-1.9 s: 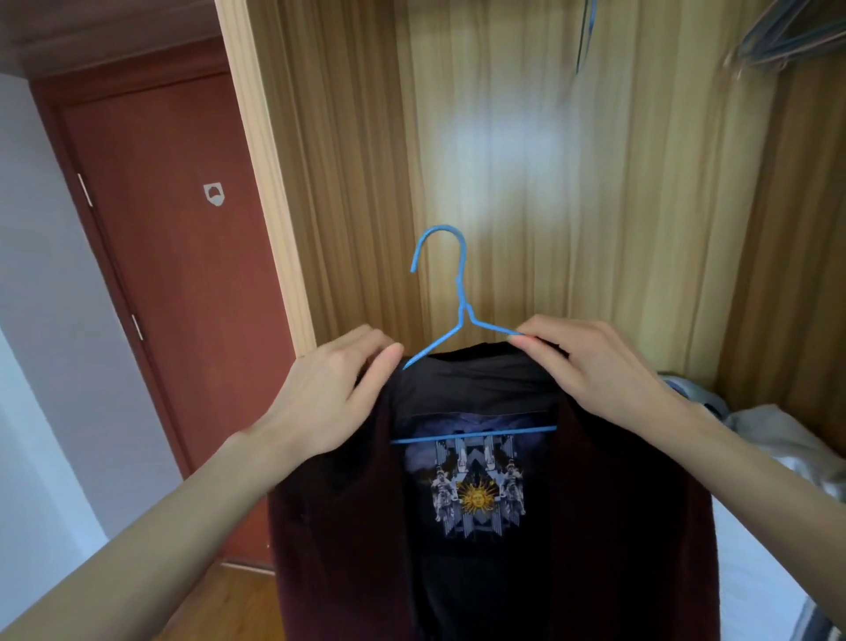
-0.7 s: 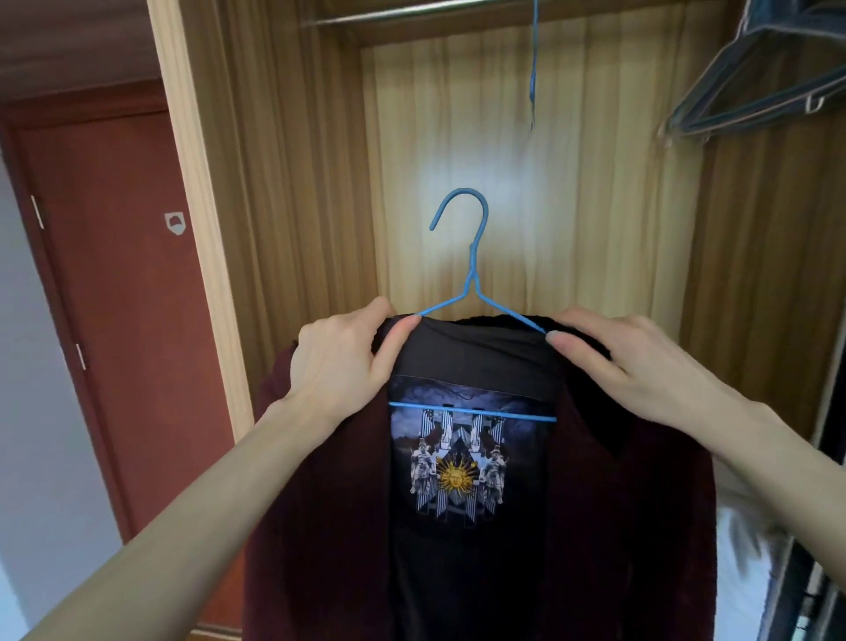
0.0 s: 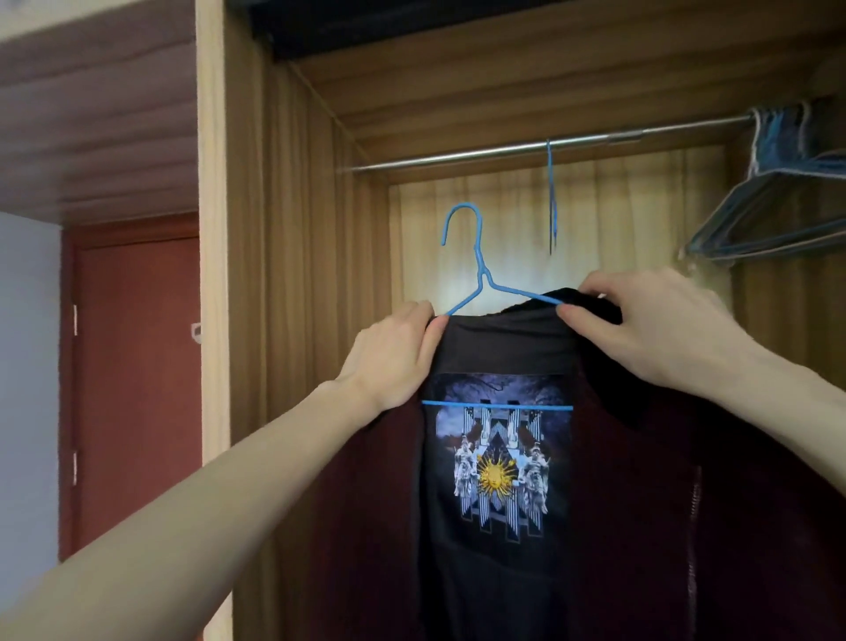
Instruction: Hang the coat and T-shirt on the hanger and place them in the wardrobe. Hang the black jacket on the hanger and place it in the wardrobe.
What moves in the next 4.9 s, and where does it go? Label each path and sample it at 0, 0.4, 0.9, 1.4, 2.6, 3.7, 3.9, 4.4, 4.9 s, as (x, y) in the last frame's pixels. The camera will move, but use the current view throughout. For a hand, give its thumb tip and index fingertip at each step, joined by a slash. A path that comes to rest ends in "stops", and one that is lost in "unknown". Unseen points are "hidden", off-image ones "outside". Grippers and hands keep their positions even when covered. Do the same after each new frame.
maroon coat with printed black lining: (542, 482) (497, 383) (483, 329) (479, 303) (460, 322) (446, 429) stops
blue wire hanger: (484, 282) (456, 216) (431, 200) (437, 178) (421, 205) (428, 220) (428, 220) hidden hidden
left hand: (442, 317)/(424, 337) (429, 262)/(424, 250) (434, 247)/(424, 231) (430, 238)/(422, 225) (417, 245)/(414, 239) (389, 400)/(386, 363) (392, 495)/(385, 451) outside/(490, 576) outside
right hand: (561, 305)/(577, 314) (512, 230)/(528, 228) (468, 200)/(492, 199) (470, 174)/(484, 172) (437, 208)/(459, 202) (486, 395)/(511, 340) (519, 488)/(549, 426) outside/(715, 609) outside

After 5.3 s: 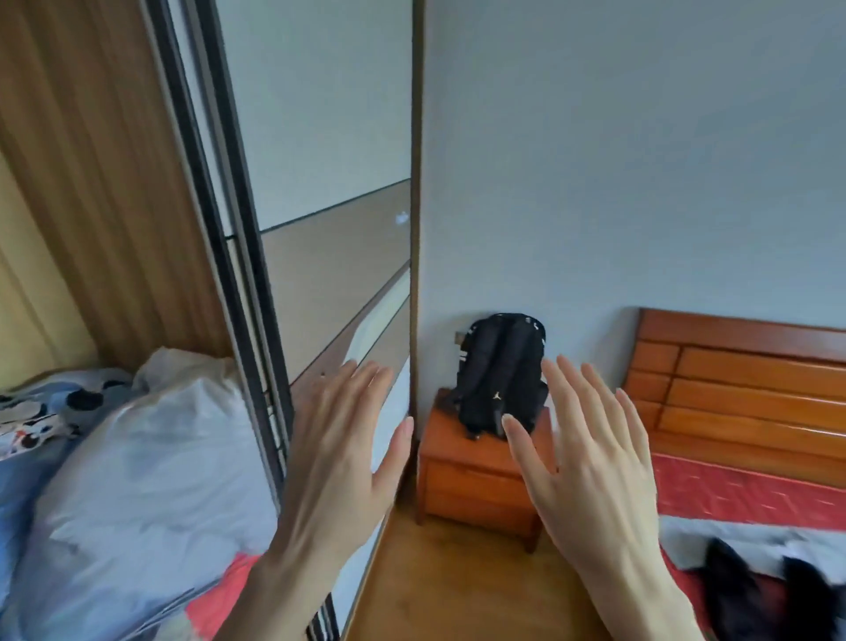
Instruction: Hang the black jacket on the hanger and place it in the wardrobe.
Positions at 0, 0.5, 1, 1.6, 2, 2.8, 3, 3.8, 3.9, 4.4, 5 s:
black jacket: (767, 597) (767, 597) (767, 597) (767, 597) (767, 597) (767, 597) (767, 597) outside outside outside outside
left hand: (402, 413)/(386, 371) (736, 463)/(705, 416) outside outside outside outside outside outside outside outside outside
right hand: (514, 417)/(549, 365) outside outside outside outside outside outside outside outside outside outside

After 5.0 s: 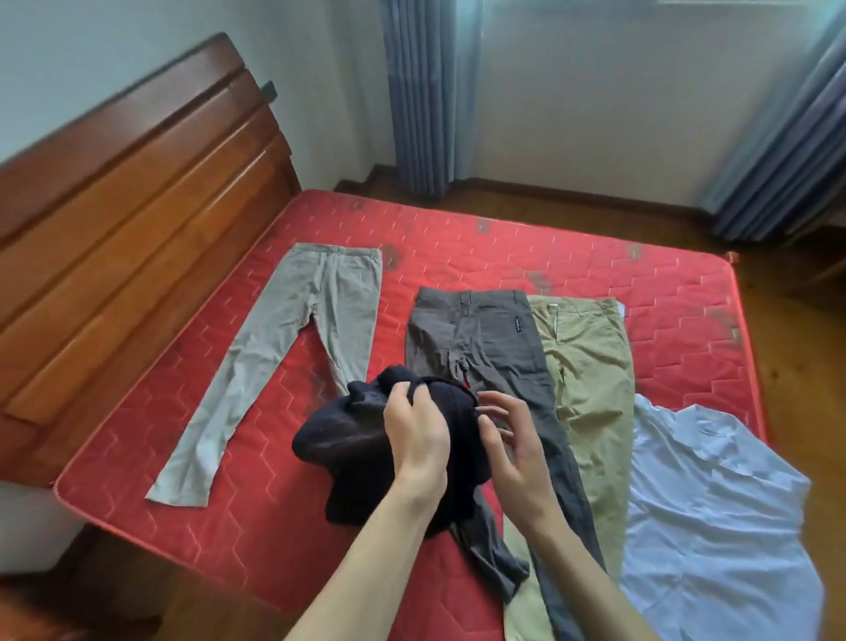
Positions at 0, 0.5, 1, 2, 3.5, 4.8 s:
black jacket: (383, 449) (443, 439) (484, 415) (535, 464) (417, 428) (333, 495)
left hand: (415, 388)/(431, 390) (385, 291)/(408, 265) (416, 284)/(410, 281) (405, 424)/(399, 366) (327, 375)/(296, 401) (124, 350)/(153, 320)
right hand: (480, 417)/(480, 395) (442, 376)/(464, 318) (480, 250)/(458, 251) (581, 295)/(560, 310) (441, 259)/(434, 254) (355, 352)/(359, 348)

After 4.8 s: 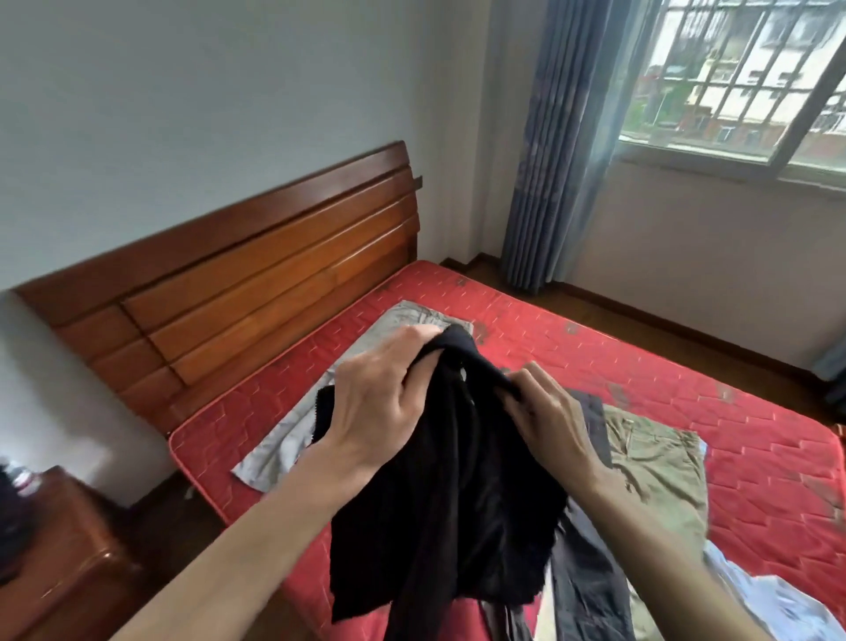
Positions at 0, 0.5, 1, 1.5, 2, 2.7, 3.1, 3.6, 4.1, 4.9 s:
black jacket: (449, 489) (267, 567) outside outside hidden hidden hidden hidden hidden hidden
left hand: (430, 342)/(434, 331) (91, 489)/(117, 490) outside outside unknown
right hand: (503, 388)/(504, 387) (318, 349)/(318, 354) outside unknown

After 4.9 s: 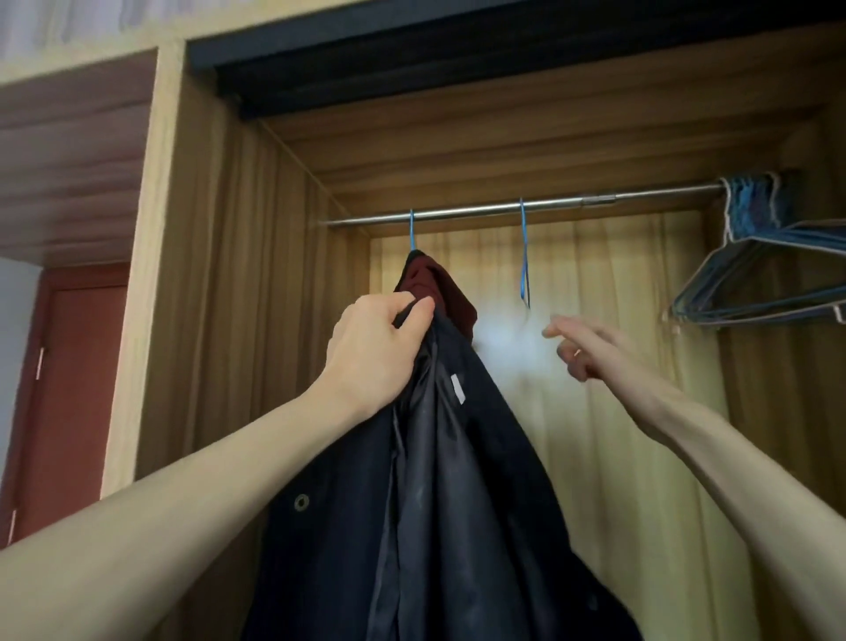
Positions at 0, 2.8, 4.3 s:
blue wire hanger: (525, 258) hidden outside

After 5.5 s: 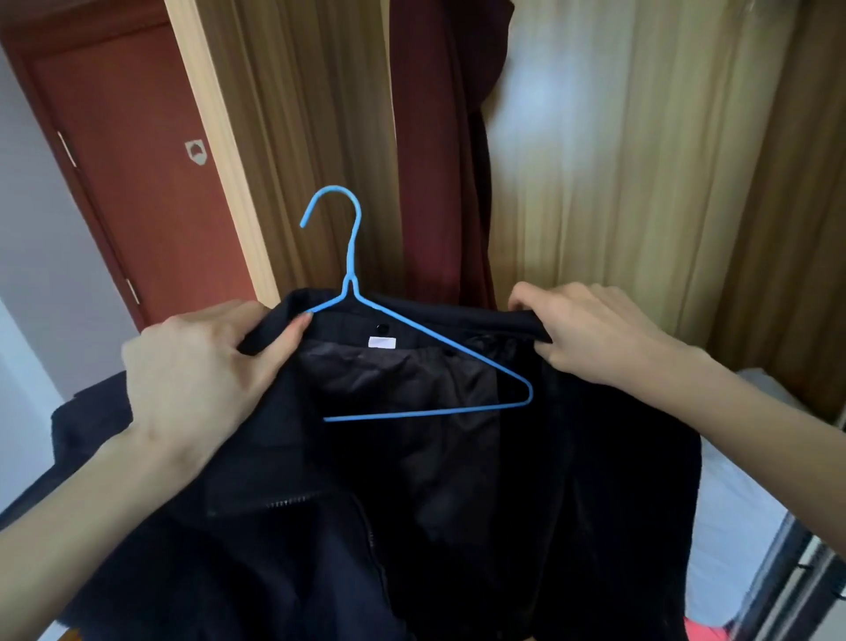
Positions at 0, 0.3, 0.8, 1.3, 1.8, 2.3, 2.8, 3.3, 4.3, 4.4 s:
blue wire hanger: (352, 293) (371, 268) (409, 278) (427, 271) (526, 226) (661, 250) (837, 122) outside outside outside
black jacket: (397, 482) (412, 473) (413, 468) (455, 459) (547, 438) (639, 461) (795, 370) (807, 185) (681, 44) (674, 38)
left hand: (300, 302)/(238, 353) (320, 292)/(267, 342) (360, 313)/(317, 337) (389, 298)/(392, 305) (495, 264)/(464, 254) (577, 291)/(533, 297) (723, 173)/(652, 206) outside/(712, 39) outside outside
right hand: (535, 338)/(518, 308) (511, 329)/(490, 309) (495, 332)/(505, 333) (527, 311)/(530, 314) (553, 243)/(560, 240) (736, 290)/(721, 294) outside outside outside outside

